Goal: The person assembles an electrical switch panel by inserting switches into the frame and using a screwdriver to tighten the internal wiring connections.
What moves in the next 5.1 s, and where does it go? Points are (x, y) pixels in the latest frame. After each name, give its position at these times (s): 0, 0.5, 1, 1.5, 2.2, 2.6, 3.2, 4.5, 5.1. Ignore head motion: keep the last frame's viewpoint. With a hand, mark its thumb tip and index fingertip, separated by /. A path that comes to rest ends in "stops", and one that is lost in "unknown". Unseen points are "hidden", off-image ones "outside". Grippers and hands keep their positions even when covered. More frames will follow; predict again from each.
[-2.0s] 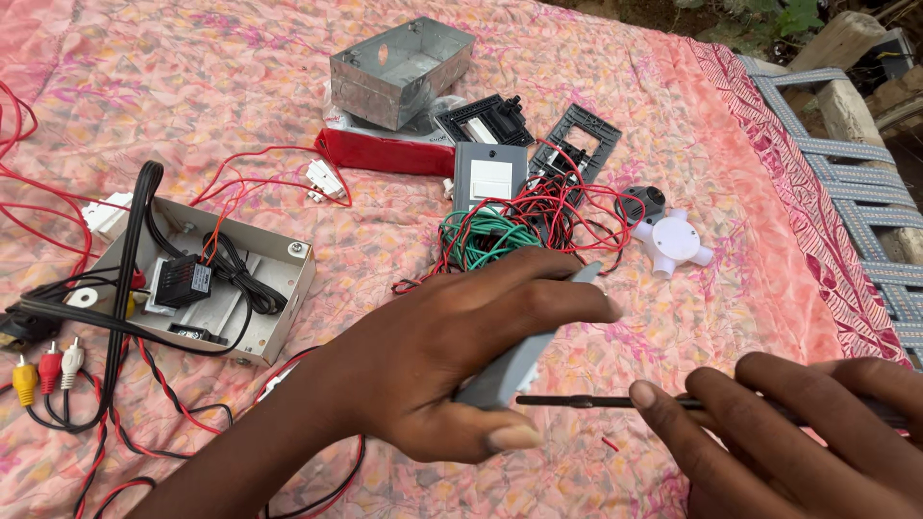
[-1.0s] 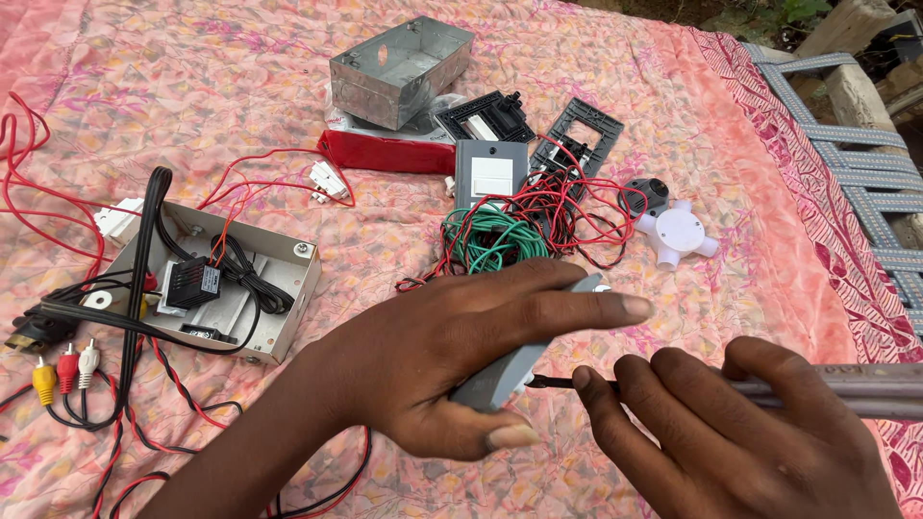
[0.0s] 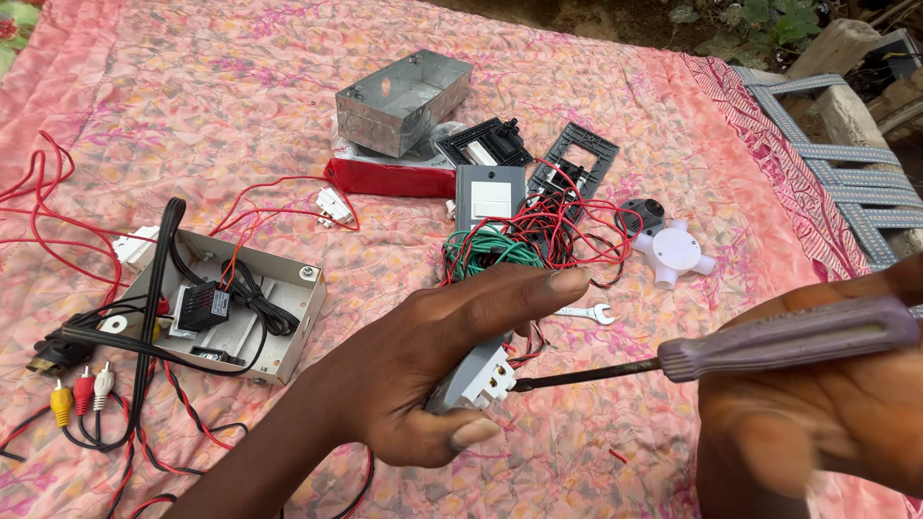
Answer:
grey switch panel with white switches and socket: (476, 375) (503, 383) (507, 378) (456, 322) (448, 318) (454, 312) (455, 320) (434, 316) (448, 325)
screwdriver with translucent purple handle: (707, 356) (718, 390) (709, 379) (733, 336) (663, 391) (658, 393) (660, 366) (629, 404) (645, 415)
left hand: (480, 441)/(549, 300) (503, 456)/(534, 269) (513, 471)/(532, 244) (489, 320)/(513, 186) (444, 325)/(517, 195) (459, 335)/(523, 212) (476, 343)/(536, 221) (417, 310)/(503, 210) (435, 321)/(513, 233)
right hand: (789, 491)/outside outside/(901, 177) (884, 345)/(815, 266) outside/(902, 402) (863, 422)/(813, 458) (829, 421)/(786, 454) outside/(763, 403) (760, 469)/(822, 487) (692, 493)/(760, 465)

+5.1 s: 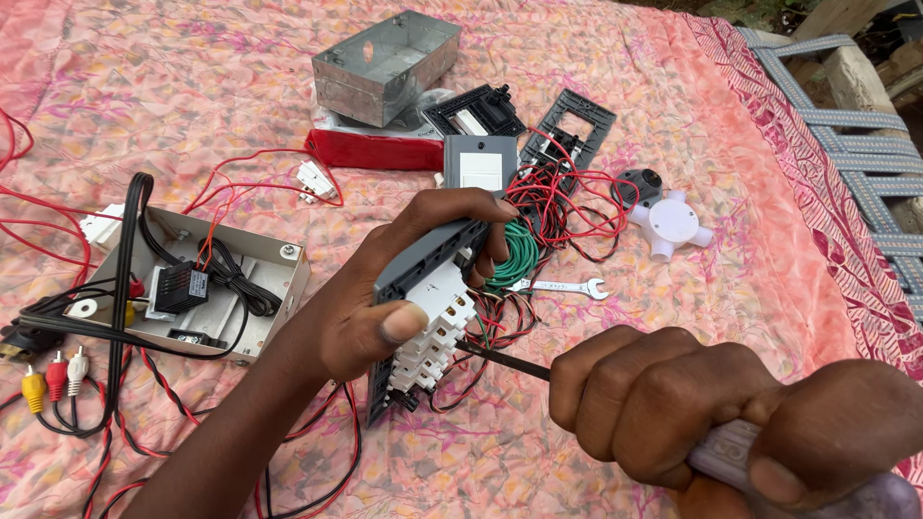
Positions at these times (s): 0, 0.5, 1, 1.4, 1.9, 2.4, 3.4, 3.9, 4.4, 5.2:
grey switch panel with white switches and socket: (425, 317) (441, 316) (452, 309) (461, 323) (458, 332) (487, 335) (426, 283) (409, 254) (269, 219) (474, 304)
screwdriver with translucent purple handle: (635, 411) (648, 418) (657, 431) (674, 418) (657, 410) (716, 356) (578, 332) (547, 327) stops
white rocker switch module: hidden hidden hidden hidden hidden hidden hidden (338, 346) (338, 346) (521, 255)
left hand: (406, 315)/(498, 217) (468, 348)/(521, 211) (464, 352)/(482, 169) (485, 371)/(513, 201) (474, 378)/(511, 234) (507, 414)/(557, 238) (420, 170)/(365, 93) (424, 255)/(428, 206) (263, 163)/(278, 139) (462, 230)/(487, 213)
right hand: (682, 498)/(756, 465) (674, 454)/(680, 372) (683, 513)/(656, 127) (715, 479)/(567, 215) (660, 420)/(554, 300) (673, 347)/(584, 290) (459, 348)/(453, 241) (515, 189)/(489, 181) (419, 351)/(396, 338) (532, 268)/(503, 241)

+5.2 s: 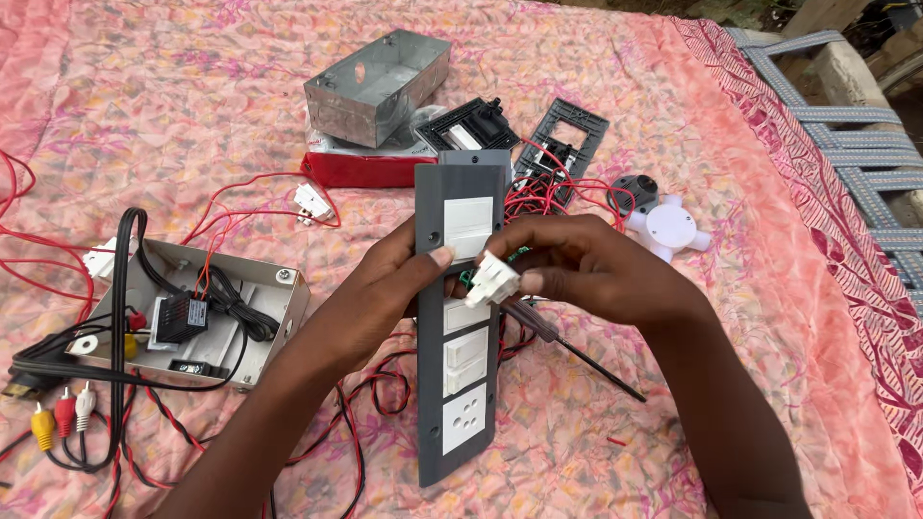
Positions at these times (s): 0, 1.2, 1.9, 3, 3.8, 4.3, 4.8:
grey switch panel with white switches and socket: (459, 324) (449, 323) (449, 323) (447, 291) (441, 290) stops
white rocker switch module: (492, 280) (468, 304) (458, 281) (449, 283) stops
left hand: (442, 253)/(468, 234) (445, 264)/(467, 231) (448, 275)/(466, 234) (455, 278)/(425, 203) (455, 275)/(423, 194) (440, 273)/(417, 192) (431, 282)/(418, 195)
right hand: (512, 288)/(483, 261) (498, 315)/(480, 278) (482, 307)/(468, 275) (457, 274)/(459, 225) (461, 276)/(459, 238) (460, 279)/(455, 226) (467, 287)/(450, 228)

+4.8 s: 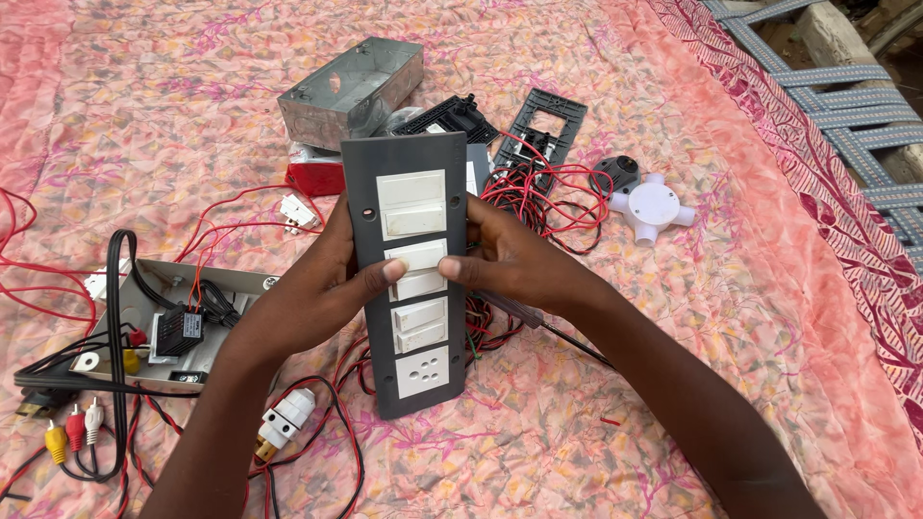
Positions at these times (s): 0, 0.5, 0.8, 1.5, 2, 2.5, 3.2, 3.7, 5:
grey switch panel with white switches and socket: (414, 274) (417, 263) (392, 280) (412, 314) (414, 317) (412, 315) (409, 301) (390, 296) (388, 305)
screwdriver with translucent purple handle: (537, 320) (537, 320) (537, 320) (560, 298) (552, 255) (510, 273) (459, 341) (431, 361) (453, 302)
white rocker switch module: (417, 255) (418, 241) (398, 248) (409, 260) (417, 264) (415, 262) (407, 248) (386, 243) (384, 255)
left hand: (405, 263)/(388, 180) (410, 247)/(385, 179) (384, 221)/(391, 201) (384, 231)/(411, 241) (401, 237)/(423, 248) (398, 236)/(419, 247) (387, 227)/(408, 243) (392, 245)/(400, 239) (387, 252)/(388, 245)
right hand: (441, 266)/(425, 211) (430, 240)/(429, 208) (475, 299)/(496, 267) (542, 288)/(526, 269) (610, 194)/(589, 233) (594, 256)/(570, 278) (495, 432)/(504, 400) (435, 489)/(463, 443) (499, 347)/(494, 347)

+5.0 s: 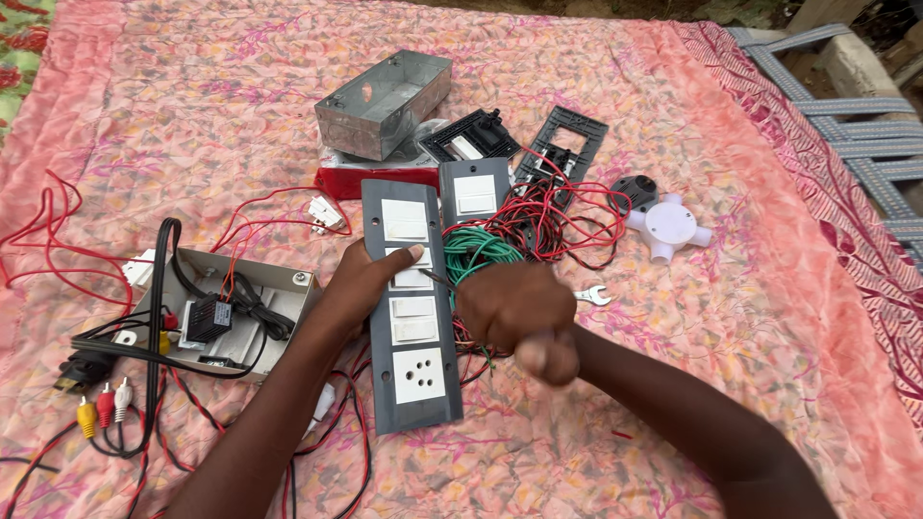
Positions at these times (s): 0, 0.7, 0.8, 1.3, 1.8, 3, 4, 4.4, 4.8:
screwdriver with translucent purple handle: (483, 306) (497, 292) (497, 269) (548, 228) (514, 266) (488, 230) (454, 173) (471, 353) (464, 282)
right hand: (527, 352)/(518, 352) (555, 326)/(533, 337) (563, 259)/(542, 281) (616, 177)/(584, 218) (592, 239)/(565, 271) (547, 199)/(517, 234) (479, 74)/(471, 119) (499, 427)/(501, 411) (500, 274)/(487, 302)

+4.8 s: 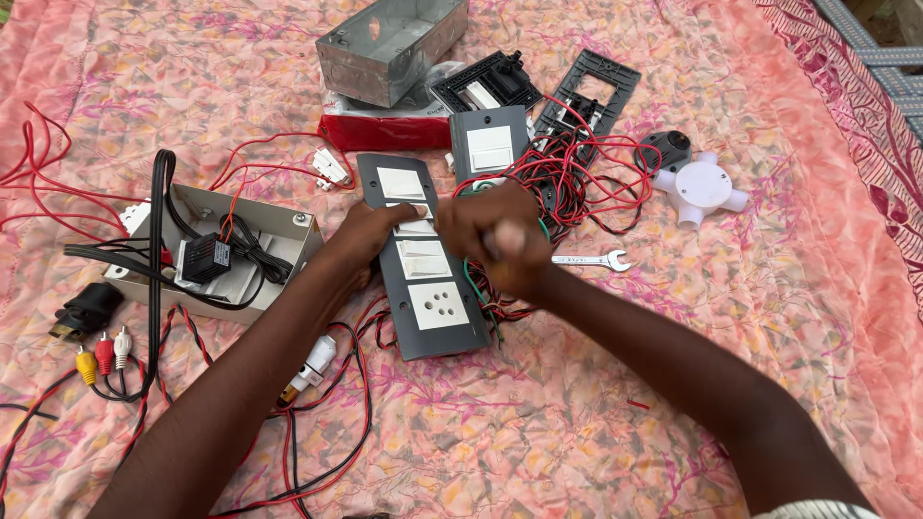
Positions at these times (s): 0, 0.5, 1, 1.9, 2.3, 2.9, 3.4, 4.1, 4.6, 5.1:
grey switch panel with white switches and socket: (420, 255) (423, 260) (404, 292) (471, 378) (465, 385) (465, 381) (466, 376) (470, 372) stops
screwdriver with translucent purple handle: (476, 231) (446, 111) (578, 134) (612, 368) (581, 356) (569, 400) (528, 492) (522, 465) (524, 468) (586, 373)
white rocker switch module: (411, 211) (413, 216) (415, 239) (510, 337) (504, 341) (504, 336) (504, 331) (503, 328) stops
left hand: (419, 213)/(420, 212) (424, 220)/(423, 218) (428, 242)/(437, 225) (497, 352)/(497, 286) (487, 351)/(497, 286) (479, 343)/(492, 291) (473, 342)/(485, 288) (478, 339)/(487, 302) (473, 334)/(498, 281) (475, 335)/(499, 281)
right hand: (514, 221)/(499, 255) (459, 2)/(446, 62) (664, 30)/(624, 95) (751, 378)/(720, 418) (670, 347)/(626, 374) (595, 461)/(591, 466) outside outside outside (659, 435)/(618, 420)

